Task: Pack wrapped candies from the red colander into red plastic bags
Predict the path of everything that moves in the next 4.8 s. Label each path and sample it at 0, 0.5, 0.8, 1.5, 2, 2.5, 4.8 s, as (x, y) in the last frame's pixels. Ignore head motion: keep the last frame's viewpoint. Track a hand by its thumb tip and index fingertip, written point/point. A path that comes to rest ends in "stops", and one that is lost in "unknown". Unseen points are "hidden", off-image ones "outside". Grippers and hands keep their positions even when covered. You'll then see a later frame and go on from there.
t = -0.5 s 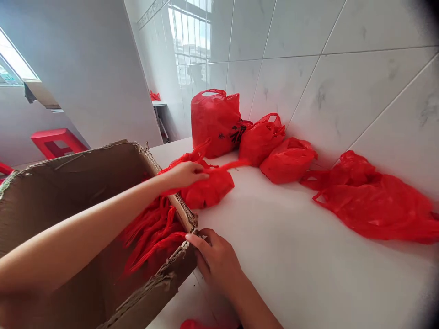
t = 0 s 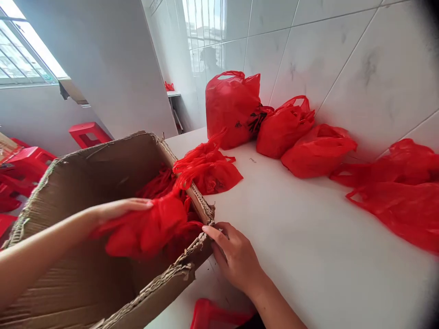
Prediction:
small knotted red plastic bag: (150, 227) (184, 239) (178, 245) (178, 245) hidden hidden hidden
small knotted red plastic bag: (217, 175) (217, 175) (217, 175) (205, 150) (169, 253) (192, 249) (182, 247)
left hand: (158, 206)/(165, 211) (185, 237)/(186, 236) (167, 167)/(165, 162) (187, 151)/(197, 148) (185, 236)/(185, 245) (195, 244)/(195, 239) (212, 163)/(212, 148)

